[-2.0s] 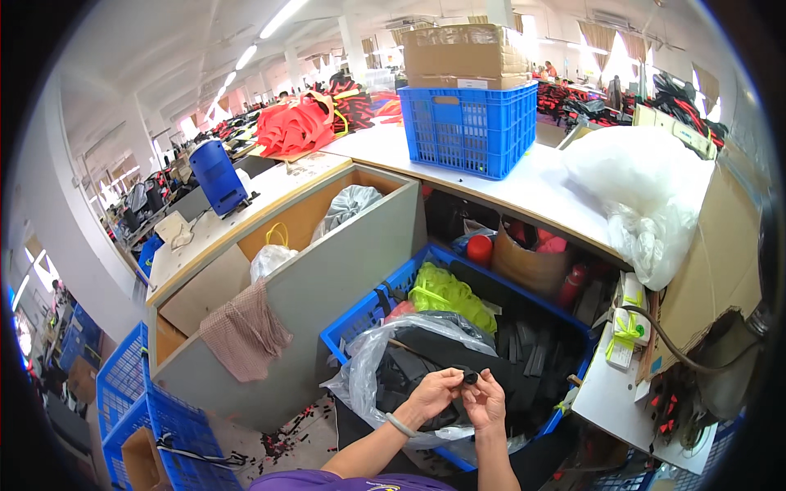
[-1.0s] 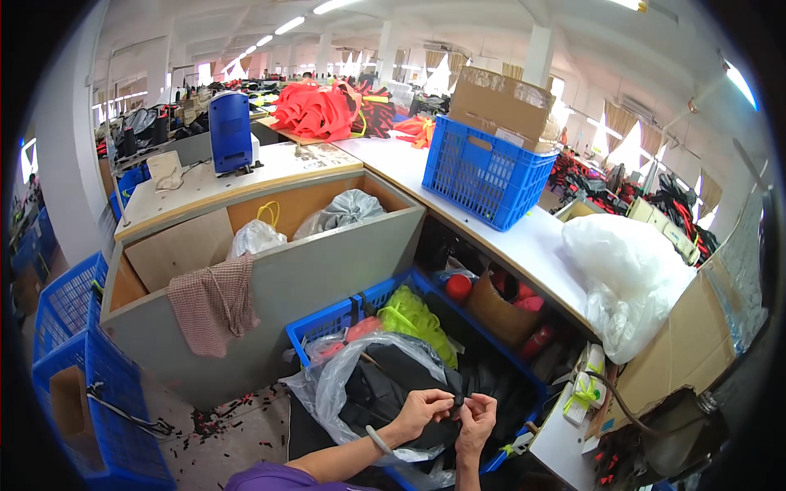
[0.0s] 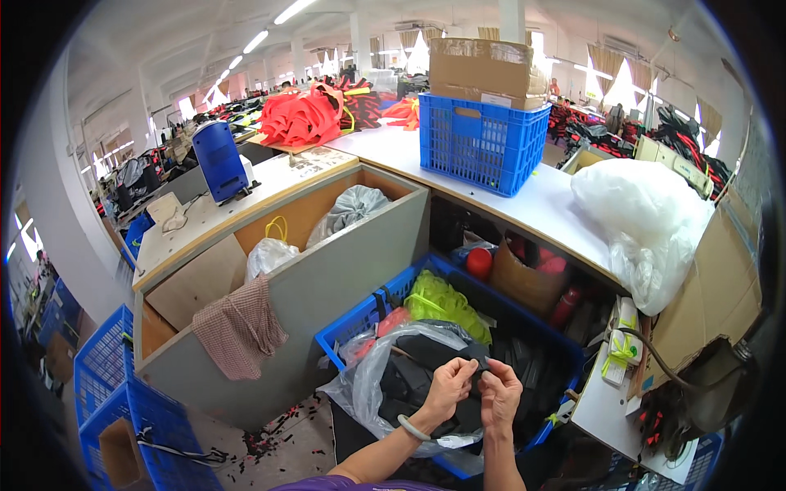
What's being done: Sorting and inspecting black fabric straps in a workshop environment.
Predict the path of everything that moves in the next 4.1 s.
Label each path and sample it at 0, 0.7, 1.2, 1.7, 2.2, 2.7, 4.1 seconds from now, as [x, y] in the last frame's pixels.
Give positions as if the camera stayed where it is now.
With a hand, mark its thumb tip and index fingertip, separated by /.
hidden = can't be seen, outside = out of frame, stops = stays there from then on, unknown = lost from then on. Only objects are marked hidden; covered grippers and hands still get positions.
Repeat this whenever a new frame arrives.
short black fabric sleeve: [479, 363] [496, 366] [489, 376] [504, 381] [495, 372] [487, 372] [489, 375]
left hand: [474, 363]/[472, 373] [492, 363]/[485, 376] [483, 359]/[474, 371] [488, 365]/[481, 377] [491, 364]/[494, 372] [480, 371]/[485, 377] [464, 383]/[473, 376]
right hand: [484, 374]/[492, 362] [500, 376]/[506, 362] [485, 382]/[491, 365] [508, 388]/[511, 368] [508, 370]/[509, 353] [495, 379]/[496, 366] [510, 382]/[518, 374]

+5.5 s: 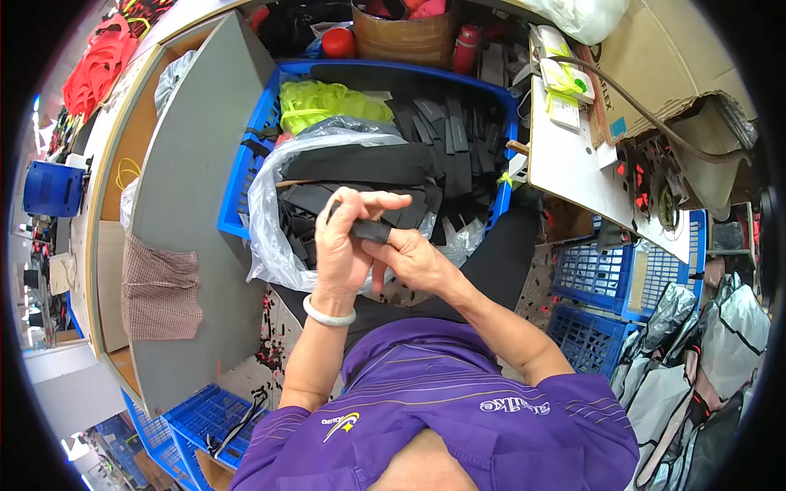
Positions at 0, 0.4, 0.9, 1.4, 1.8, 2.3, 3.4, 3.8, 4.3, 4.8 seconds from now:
short black fabric sleeve: [370, 231] [365, 223] [351, 234] [374, 245] [346, 246] [302, 184] [278, 199] [216, 250] [265, 230] [249, 199]
wooden stick: [292, 183] [292, 183] [292, 183] [292, 183] [292, 183] [292, 183] [355, 184] [312, 210] [338, 245] [333, 240]
left hand: [349, 197]/[359, 219] [337, 184]/[361, 201] [327, 207]/[346, 225] [372, 225]/[374, 245] [334, 214]/[339, 236] [310, 181]/[310, 177] [296, 195]/[283, 193] [234, 230]/[235, 225] [238, 207]/[257, 220] [252, 181]/[271, 204]
right hand: [370, 244]/[375, 257] [371, 233]/[370, 250] [381, 225]/[369, 237] [375, 259]/[373, 251] [366, 269]/[363, 262] [374, 186]/[371, 181] [365, 164]/[358, 150] [352, 211]/[346, 197] [423, 263]/[409, 243] [387, 266]/[390, 269]

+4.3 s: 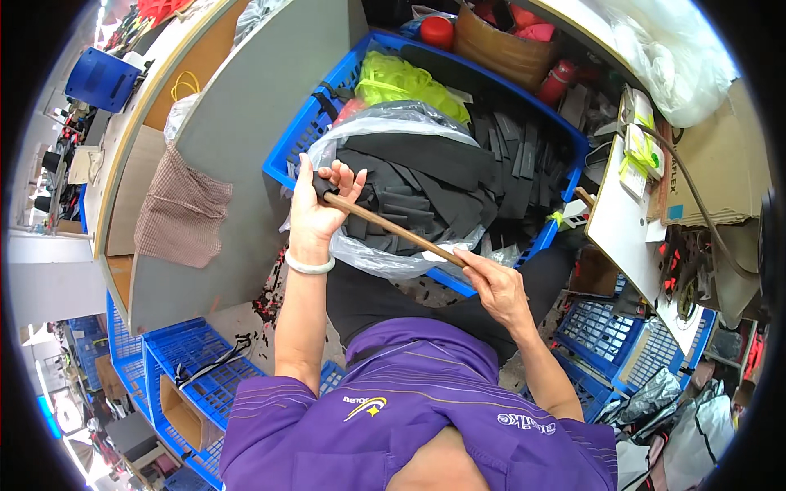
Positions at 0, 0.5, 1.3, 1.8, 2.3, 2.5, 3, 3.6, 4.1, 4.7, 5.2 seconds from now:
short black fabric sleeve: [324, 188] [325, 153] [294, 114] [372, 137] [346, 177] [326, 176] [366, 208] [394, 210] [409, 190] [402, 198] [419, 231]
wooden stick: [395, 228] [395, 222] [389, 180] [400, 169] [405, 228] [419, 204] [410, 171] [419, 170] stops
long black webbing strap: hidden hidden hidden hidden hidden hidden hidden hidden [441, 203] [444, 204] [461, 236]
left hand: [304, 156]/[320, 176] [334, 136]/[347, 166] [316, 101]/[346, 136] [370, 134]/[421, 162] [340, 167]/[366, 175] [317, 160]/[335, 167] [375, 204]/[382, 215] [371, 184]/[388, 178] [400, 166]/[412, 167] [397, 176]/[411, 167] [437, 219]/[448, 205]
right hand: [469, 273]/[463, 250] [437, 265]/[438, 268] [450, 240]/[449, 243] [437, 224]/[425, 232] [436, 254]/[435, 261] [462, 244]/[464, 247] [426, 185]/[432, 175] [411, 206]/[414, 216] [466, 187]/[471, 175] [493, 232]/[502, 234] [465, 236]/[469, 227]

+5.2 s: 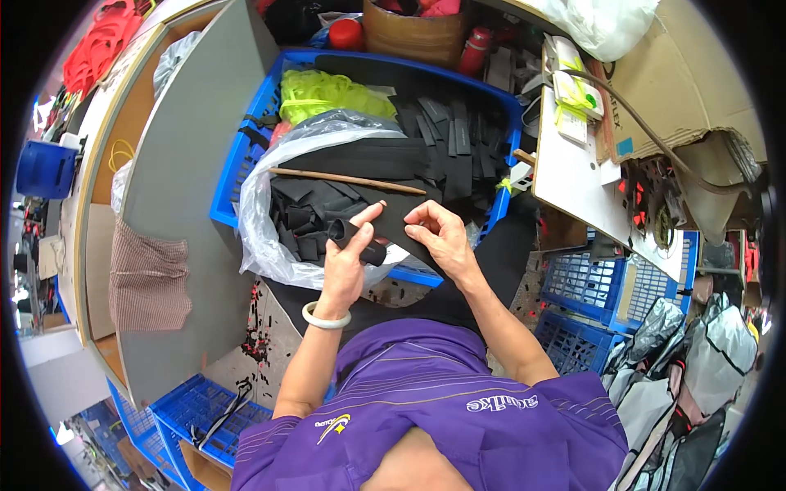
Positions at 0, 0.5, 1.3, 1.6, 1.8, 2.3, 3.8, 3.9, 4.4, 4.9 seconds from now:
short black fabric sleeve: [357, 242] [352, 242] [352, 235] [348, 239] [344, 235] [334, 227] [368, 239] [372, 241] [372, 267] [379, 288]
long black webbing strap: [403, 233] [390, 237] [381, 241] [380, 247] [376, 246] [379, 247] [373, 234] [378, 234] [385, 241] [389, 268]
left hand: [371, 225]/[379, 207] [335, 210]/[358, 211] [330, 205]/[342, 218] [320, 202]/[339, 211] [314, 201]/[332, 206] [298, 191]/[320, 198] [415, 254]/[412, 242] [413, 248]/[405, 233] [412, 289]/[408, 282] [377, 328]/[416, 322]
right hand: [407, 232]/[409, 222] [404, 232]/[410, 229] [390, 242]/[400, 244] [382, 259]/[386, 254] [380, 255]/[383, 250] [363, 283]/[361, 241] [411, 237]/[402, 211] [401, 250]/[395, 226] [405, 243]/[399, 231] [403, 269]/[378, 242]

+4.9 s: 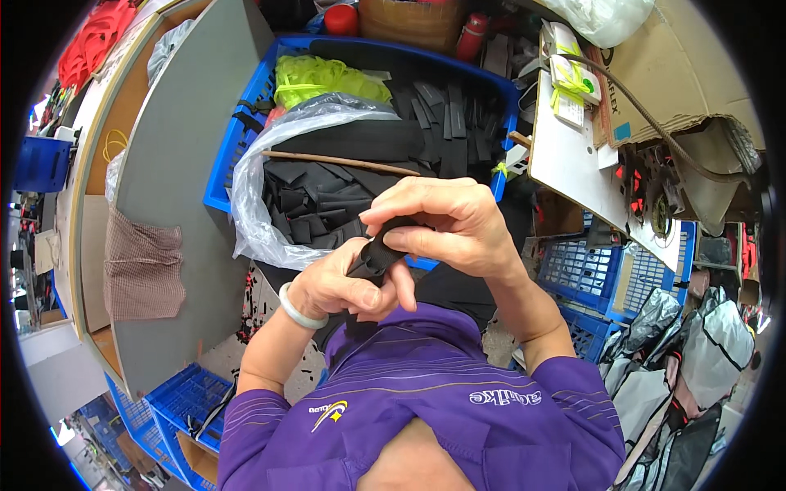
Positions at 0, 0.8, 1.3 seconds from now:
short black fabric sleeve: [372, 264] [391, 266] [396, 207]
long black webbing strap: [383, 245] [398, 219] [398, 201]
left hand: [370, 304]/[410, 300] [411, 262]/[433, 288] [402, 227]/[414, 242]
right hand: [397, 244]/[372, 216] [393, 132]/[403, 146] [395, 169]/[399, 168]

